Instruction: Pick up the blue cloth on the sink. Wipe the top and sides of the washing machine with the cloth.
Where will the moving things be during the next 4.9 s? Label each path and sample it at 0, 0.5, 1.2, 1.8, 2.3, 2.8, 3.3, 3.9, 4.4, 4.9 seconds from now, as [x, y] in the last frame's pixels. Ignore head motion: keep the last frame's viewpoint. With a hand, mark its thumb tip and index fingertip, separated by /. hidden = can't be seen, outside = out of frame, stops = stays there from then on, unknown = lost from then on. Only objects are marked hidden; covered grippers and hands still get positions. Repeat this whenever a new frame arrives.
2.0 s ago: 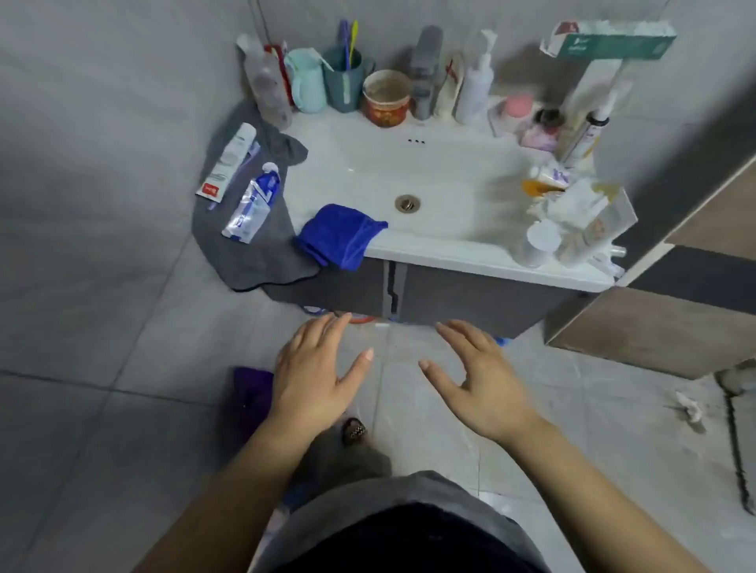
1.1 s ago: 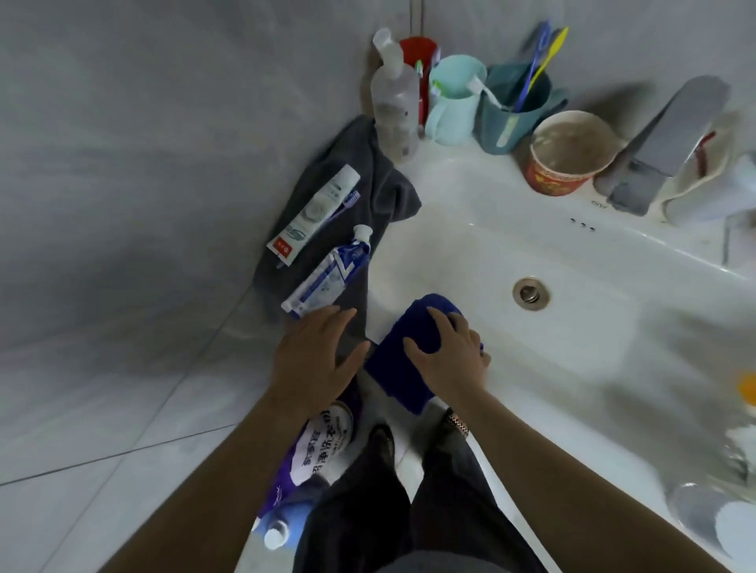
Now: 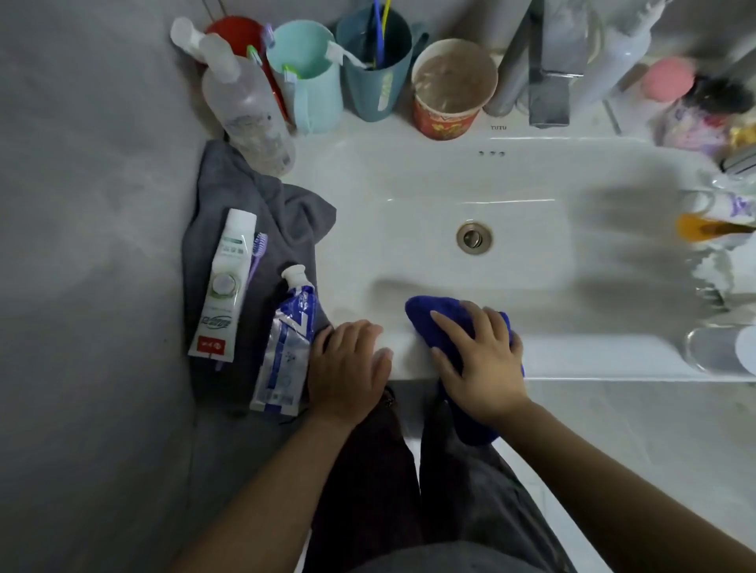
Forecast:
blue cloth: [458, 354] [467, 358] [646, 489] outside outside outside outside outside outside outside
left hand: [384, 347]/[376, 331] [385, 347]/[377, 330] [521, 394]/[501, 356] outside outside outside outside outside outside outside
right hand: [435, 347]/[435, 312] [422, 336]/[435, 304] [681, 431]/[681, 397] outside outside outside outside outside outside outside

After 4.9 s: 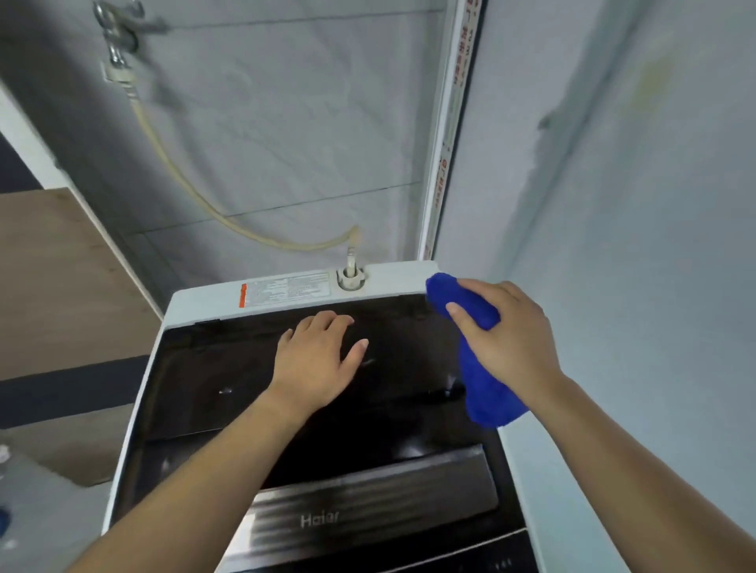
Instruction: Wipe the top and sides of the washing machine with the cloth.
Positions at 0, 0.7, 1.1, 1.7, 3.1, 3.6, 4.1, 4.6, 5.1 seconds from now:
blue cloth: [476, 354] [441, 308] [443, 313] [427, 294] [437, 297] [425, 319] [329, 307] [306, 313] [279, 322]
left hand: [363, 340]/[351, 320] [362, 300]/[339, 280] [362, 299]/[341, 282] [360, 301]/[341, 286] [361, 300]/[342, 287] [356, 300]/[343, 280] [210, 317]/[200, 299] [204, 326]/[195, 307] [199, 321]/[195, 306]
right hand: [456, 302]/[458, 279] [406, 284]/[405, 261] [409, 283]/[412, 264] [388, 266]/[387, 254] [411, 259]/[412, 249] [392, 281]/[392, 268] [288, 275]/[297, 263] [263, 284]/[272, 270] [235, 293]/[244, 279]

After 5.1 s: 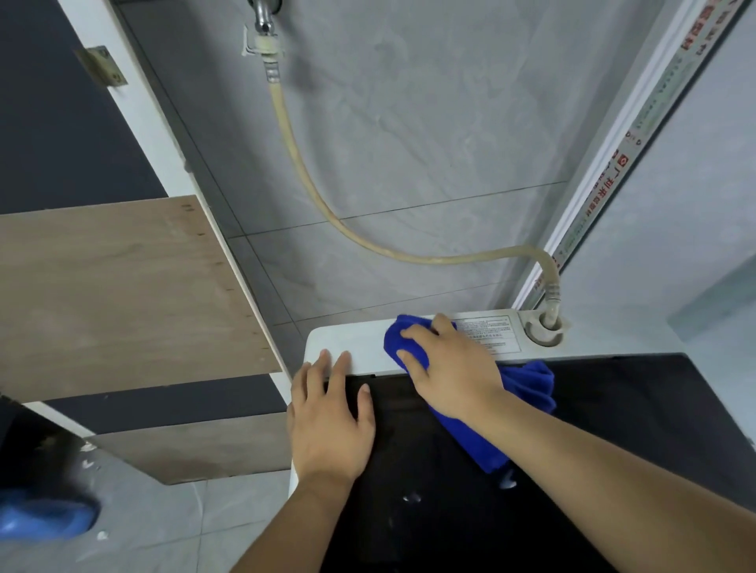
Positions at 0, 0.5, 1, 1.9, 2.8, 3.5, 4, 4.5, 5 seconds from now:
blue cloth: [464, 392] [439, 381] [390, 377] [374, 380] outside outside outside [754, 460] outside
left hand: [361, 385]/[345, 355] [336, 416]/[312, 381] [328, 414]/[304, 376] [321, 410]/[298, 378] [428, 431]/[403, 396] [740, 569]/[695, 502] [728, 556]/[698, 494] stops
right hand: [404, 347]/[406, 323] [385, 336]/[391, 315] [334, 340]/[342, 319] [312, 352]/[312, 329] [737, 392]/[713, 343] outside outside/[755, 402] [733, 390]/[717, 359] outside

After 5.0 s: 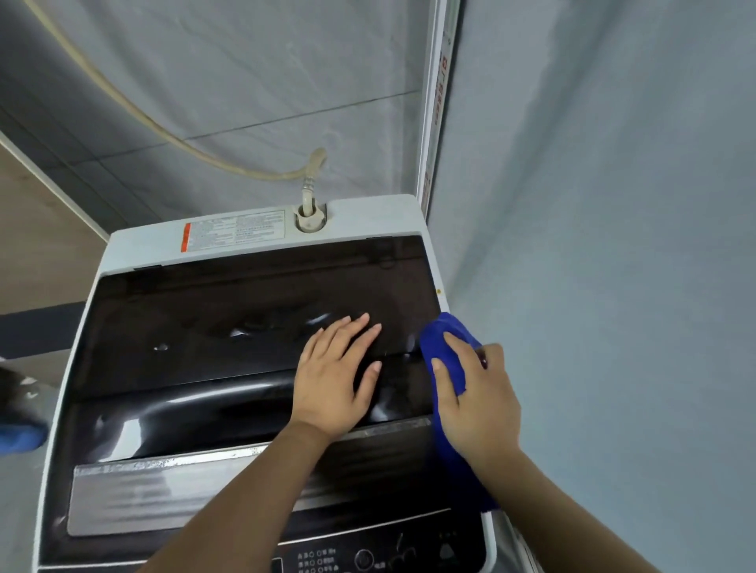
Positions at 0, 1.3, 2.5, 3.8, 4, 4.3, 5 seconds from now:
blue cloth: [454, 408] [429, 341] [432, 412] [363, 332] [350, 314] [339, 368] [331, 319]
left hand: [375, 360]/[375, 326] [361, 393]/[368, 356] [343, 393]/[344, 354] [308, 388]/[312, 350] [270, 394]/[270, 355] [264, 397]/[267, 358] [261, 394]/[268, 356]
right hand: [439, 362]/[446, 333] [406, 292]/[412, 270] [402, 366]/[408, 334] [322, 280]/[336, 262] [310, 266]/[324, 248] [300, 316]/[317, 292] [292, 270]/[309, 252]

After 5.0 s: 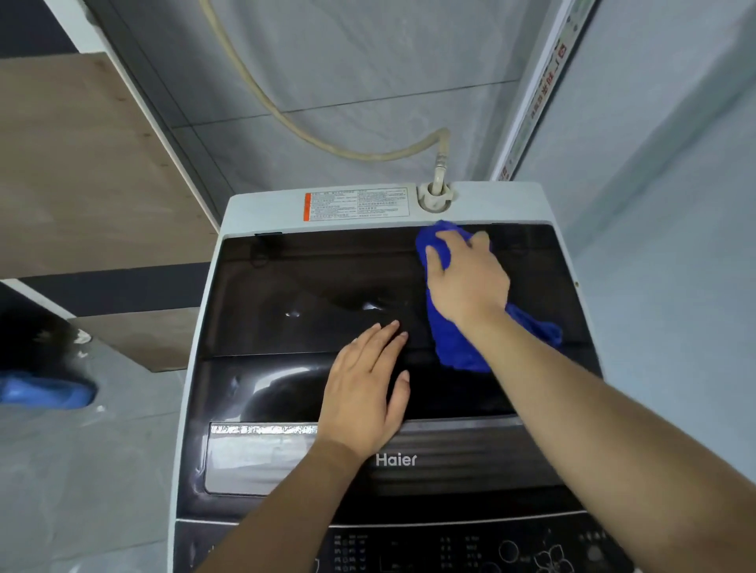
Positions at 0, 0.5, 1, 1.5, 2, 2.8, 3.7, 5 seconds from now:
blue cloth: [465, 302] [451, 358] [428, 358] [420, 296] [406, 289] [349, 343] [342, 322] [240, 289]
left hand: [403, 371]/[403, 333] [349, 353]/[350, 315] [283, 277]/[288, 255] [271, 269]/[280, 248] [273, 267]/[280, 248] [266, 277]/[280, 249] [268, 278]/[281, 252] [257, 226]/[282, 206]
right hand: [433, 247]/[444, 231] [410, 304]/[425, 277] [408, 299]/[427, 279] [385, 241]/[397, 226] [365, 235]/[376, 220] [349, 282]/[378, 277] [332, 260]/[358, 253] [256, 230]/[288, 232]

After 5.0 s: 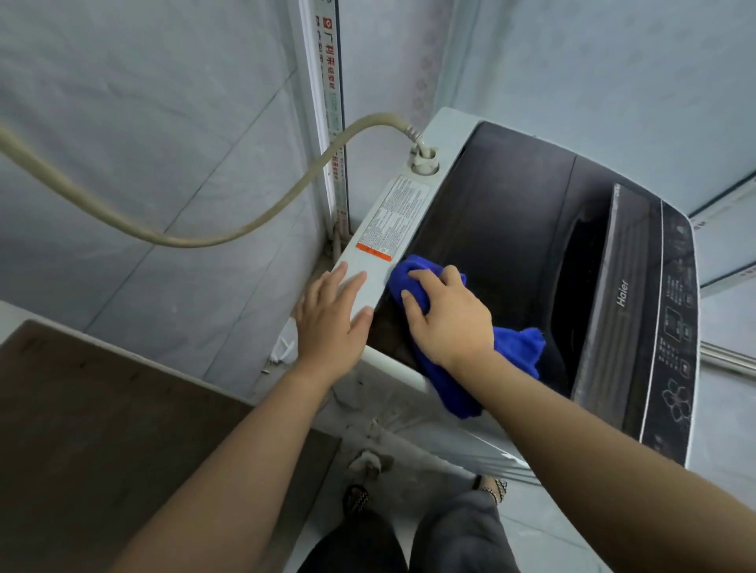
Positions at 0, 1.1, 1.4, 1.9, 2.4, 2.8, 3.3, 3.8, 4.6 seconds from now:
blue cloth: [455, 336] [468, 379] [519, 364] [539, 345] [568, 251] [579, 237] [596, 236] [593, 258] [585, 330]
left hand: [365, 306]/[361, 271] [355, 321]/[354, 292] [435, 334]/[440, 304] [482, 281]/[487, 256] [493, 265]/[489, 242] [527, 226]/[520, 206] [533, 229]/[523, 209] [537, 231]/[531, 216] [522, 276]/[534, 257]
right hand: [407, 289]/[416, 268] [432, 321]/[441, 300] [514, 297]/[522, 292] [538, 280]/[549, 272] [564, 198]/[566, 198] [573, 184]/[575, 182] [580, 190]/[582, 182] [587, 208]/[591, 209] [580, 270]/[581, 279]

